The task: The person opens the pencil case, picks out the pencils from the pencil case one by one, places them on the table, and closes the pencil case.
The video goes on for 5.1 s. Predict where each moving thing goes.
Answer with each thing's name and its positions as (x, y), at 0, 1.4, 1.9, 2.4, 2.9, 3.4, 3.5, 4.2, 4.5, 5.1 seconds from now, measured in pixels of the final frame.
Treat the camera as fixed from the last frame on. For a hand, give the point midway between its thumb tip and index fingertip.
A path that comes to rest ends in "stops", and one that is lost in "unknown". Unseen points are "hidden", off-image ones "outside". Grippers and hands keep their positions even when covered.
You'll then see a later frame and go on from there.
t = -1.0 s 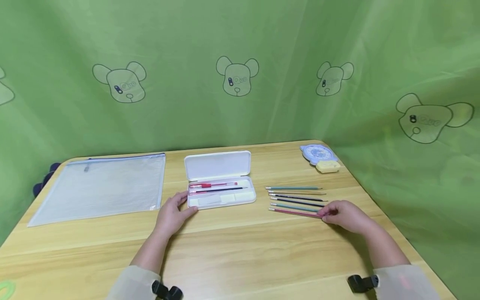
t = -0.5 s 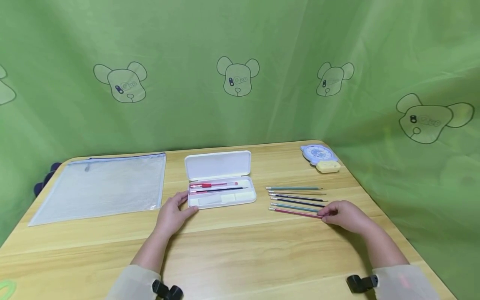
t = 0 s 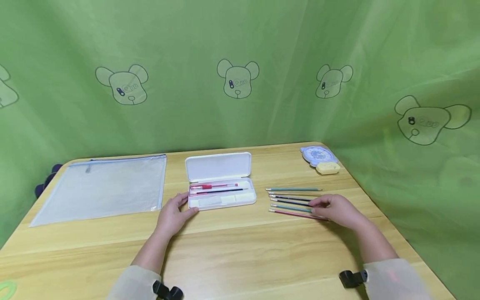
dark blue pencil: (218, 191) (218, 191) (218, 191) (218, 190) (220, 186) (241, 180) (248, 181) (288, 201) (294, 210) (298, 219)
right hand: (320, 207) (251, 184) (248, 187) (246, 188) (249, 184) (271, 182) (277, 182) (316, 204) (322, 215) (328, 222)

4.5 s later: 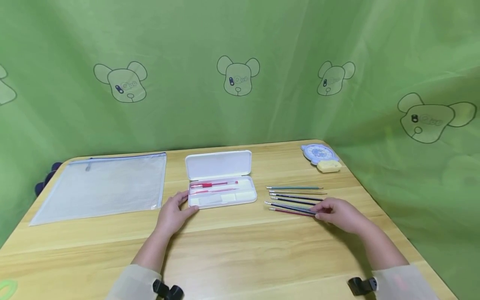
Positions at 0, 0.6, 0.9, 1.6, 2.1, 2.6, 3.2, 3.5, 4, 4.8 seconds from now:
dark blue pencil: (295, 209) (299, 218) stops
right hand: (323, 214) (329, 221) (330, 222) (324, 211) (292, 180) (265, 156) (261, 155) (264, 166) (266, 182) (264, 190)

